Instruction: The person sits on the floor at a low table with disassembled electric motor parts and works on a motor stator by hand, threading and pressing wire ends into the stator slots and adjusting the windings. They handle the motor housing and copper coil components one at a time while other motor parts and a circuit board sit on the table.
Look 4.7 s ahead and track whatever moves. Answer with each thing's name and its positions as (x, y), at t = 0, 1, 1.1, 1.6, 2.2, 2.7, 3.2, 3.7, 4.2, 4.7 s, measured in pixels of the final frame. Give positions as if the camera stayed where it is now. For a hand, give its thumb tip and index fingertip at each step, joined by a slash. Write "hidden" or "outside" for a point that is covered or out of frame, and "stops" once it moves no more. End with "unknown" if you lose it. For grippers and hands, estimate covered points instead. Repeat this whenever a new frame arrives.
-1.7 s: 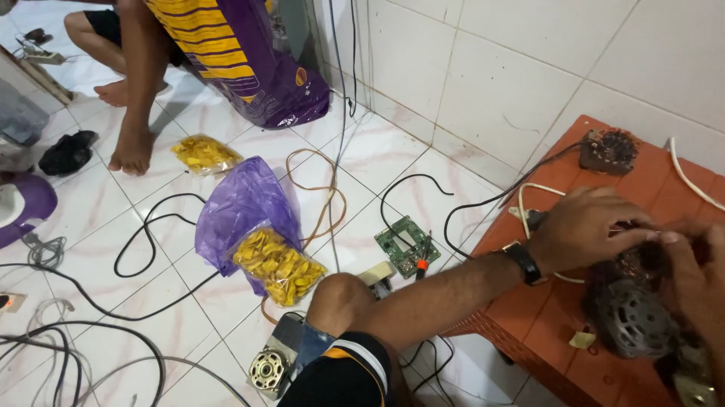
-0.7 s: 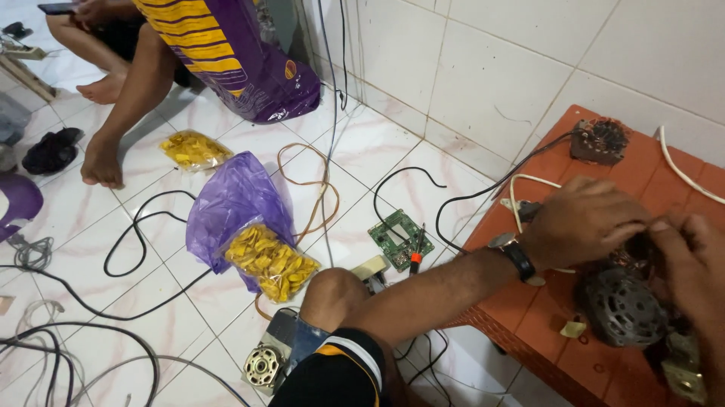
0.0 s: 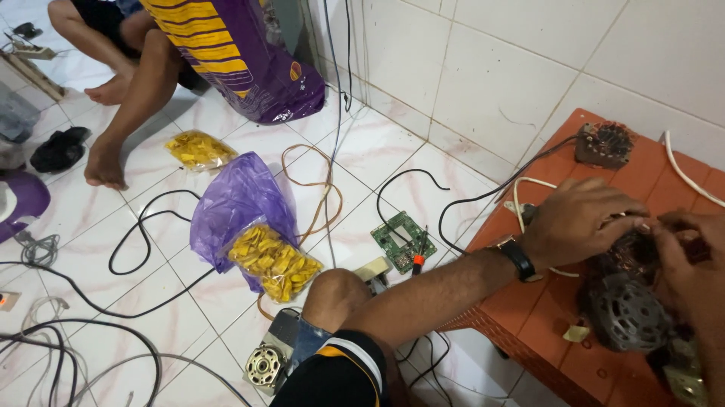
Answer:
left hand: (636, 222)/(641, 214) (640, 222)/(642, 215) (641, 225)/(642, 214) (649, 230)/(673, 219) (632, 220)/(637, 212) (639, 220)/(643, 212) (641, 222)/(644, 217) (634, 214)/(641, 207) (635, 218)/(643, 209) (641, 220)/(645, 214)
right hand: (658, 230)/(669, 223) (660, 228)/(657, 228) (661, 227)/(661, 228) (680, 241)/(667, 243) (664, 234)/(665, 218) (654, 226)/(661, 216) (656, 225)/(664, 225) (664, 227)/(662, 220) (653, 223)/(668, 214) (650, 221)/(659, 219)

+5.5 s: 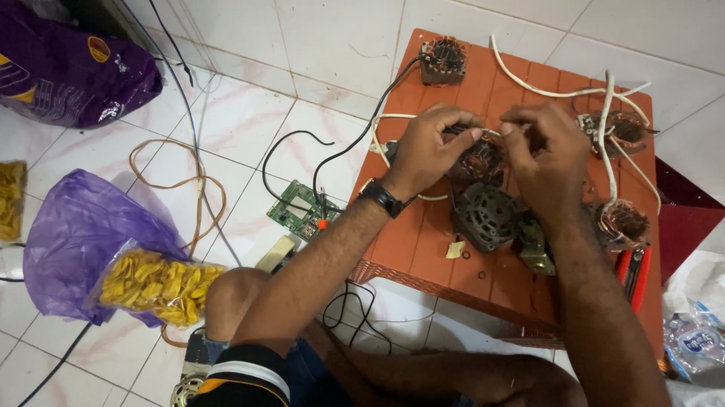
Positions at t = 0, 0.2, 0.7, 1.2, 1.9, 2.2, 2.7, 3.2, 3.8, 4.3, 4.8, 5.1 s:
white cable: (378, 116) (378, 116) (377, 115) (378, 115) (379, 116) (379, 117) (379, 119) (401, 106) stops
black power cord: (316, 170) (316, 170) (316, 170) (316, 170) (316, 170) (316, 170) (316, 170) (316, 170) (333, 165) (349, 166) (345, 164) (340, 166)
copper-wound stator with lead wires: (478, 161) (478, 161) (473, 162) (475, 161) (473, 162) (469, 161) (471, 165) (495, 147) stops
left hand: (476, 131)/(481, 127) (479, 131)/(483, 126) (482, 134)/(484, 129) (481, 134)/(483, 129) (479, 136)/(481, 130) (468, 119)/(473, 127) (458, 114)/(462, 118) (449, 170)/(452, 146) (427, 195)/(442, 188) (403, 171)/(422, 168) (397, 164)/(412, 161) (395, 165)/(409, 160)
right hand: (509, 116)/(507, 111) (501, 120)/(498, 114) (485, 128)/(489, 124) (488, 128)/(493, 125) (490, 137)/(493, 135) (492, 134)/(491, 134) (493, 135)/(492, 147) (674, 181)/(659, 199) (501, 308)/(492, 309) (489, 244)/(492, 234) (457, 165)/(470, 164) (472, 165)/(478, 164)

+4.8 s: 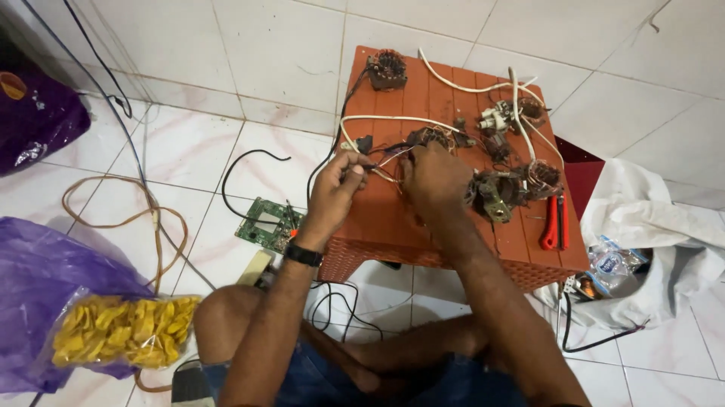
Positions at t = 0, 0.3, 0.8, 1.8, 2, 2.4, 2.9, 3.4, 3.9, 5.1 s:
black power cord: (312, 175) (302, 177) (311, 176) (358, 166) (350, 166) (355, 163) (340, 172) (341, 165) (338, 158) (327, 162)
left hand: (359, 169)/(372, 165) (358, 170)/(369, 164) (405, 184)/(406, 150) (455, 188)/(460, 185) (451, 190)/(456, 187) (466, 192)/(464, 189) (468, 204)/(475, 194) (469, 209)/(475, 204) stops
right hand: (407, 164)/(417, 163) (420, 163)/(425, 162) (452, 177)/(443, 169) (458, 203)/(459, 192) (462, 202)/(459, 199) (483, 206)/(472, 201) (486, 211)/(477, 207) (496, 225)/(493, 216) (486, 214)/(485, 212) (483, 214)/(484, 210)

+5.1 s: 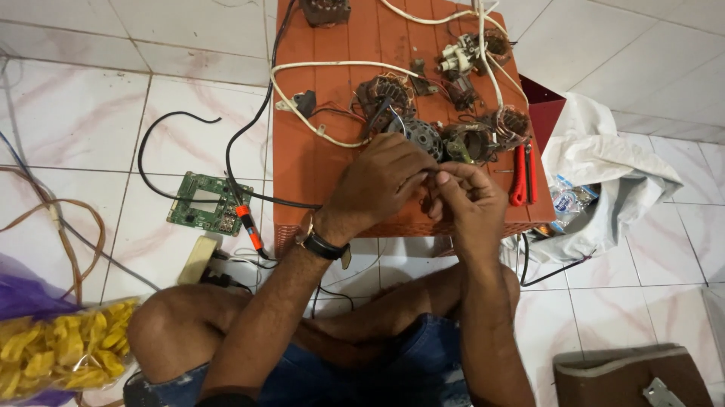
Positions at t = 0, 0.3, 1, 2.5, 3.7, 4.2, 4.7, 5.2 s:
right hand: (443, 176)/(444, 170) (436, 177)/(438, 166) (442, 172)/(442, 169) (446, 169)/(447, 164) (446, 158)/(437, 175) (459, 161)/(453, 174) (427, 164)/(428, 165) (438, 164)/(445, 182)

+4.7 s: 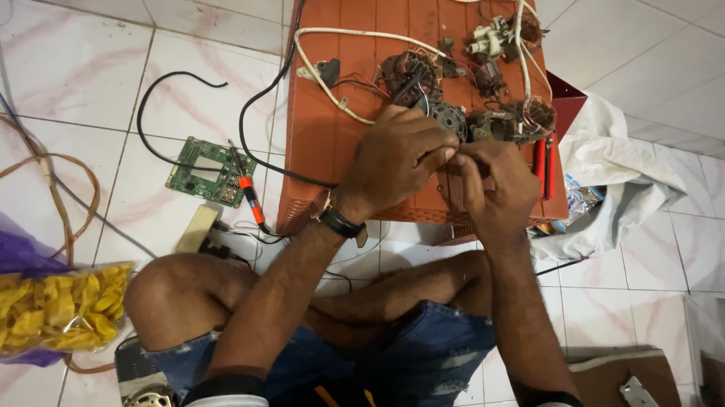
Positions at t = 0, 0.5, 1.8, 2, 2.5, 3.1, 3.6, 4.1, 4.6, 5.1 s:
left hand: (451, 150)/(452, 150) (461, 149)/(451, 149) (462, 150)/(453, 140) (460, 149)/(459, 146) (446, 141)/(462, 135) (447, 143)/(460, 138) (445, 145)/(454, 140) (450, 146)/(452, 143) (452, 146)/(457, 136) (449, 149)/(453, 140)
right hand: (460, 149)/(461, 149) (469, 150)/(473, 169) (470, 146)/(462, 162) (470, 147)/(463, 165) (478, 158)/(454, 159) (459, 148)/(452, 150) (465, 148)/(475, 141) (457, 148)/(457, 153) (476, 145)/(475, 152) (475, 149)/(473, 151)

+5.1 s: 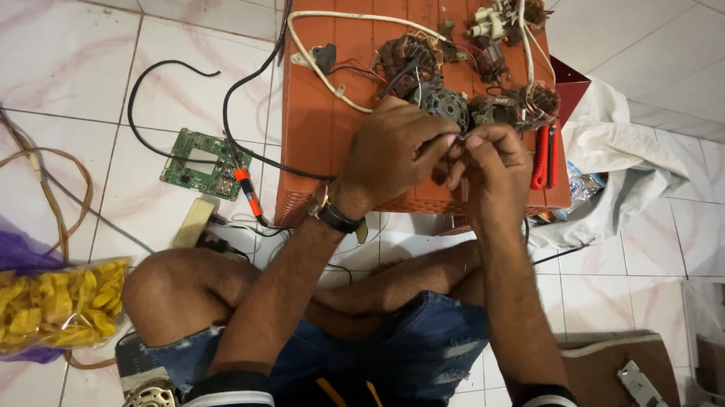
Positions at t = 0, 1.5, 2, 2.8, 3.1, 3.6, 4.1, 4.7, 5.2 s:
left hand: (448, 139)/(452, 130) (453, 129)/(456, 119) (455, 126)/(461, 120) (452, 132)/(454, 132) (450, 133)/(450, 131) (447, 131)/(444, 125) (449, 129)/(446, 125) (450, 136)/(447, 131) (452, 134)/(453, 128)
right hand: (475, 138)/(473, 140) (460, 138)/(462, 123) (464, 134)/(462, 130) (462, 129)/(471, 129) (463, 129)/(466, 132) (467, 125)/(461, 132) (472, 124)/(460, 133) (464, 126)/(456, 138) (480, 120)/(461, 155)

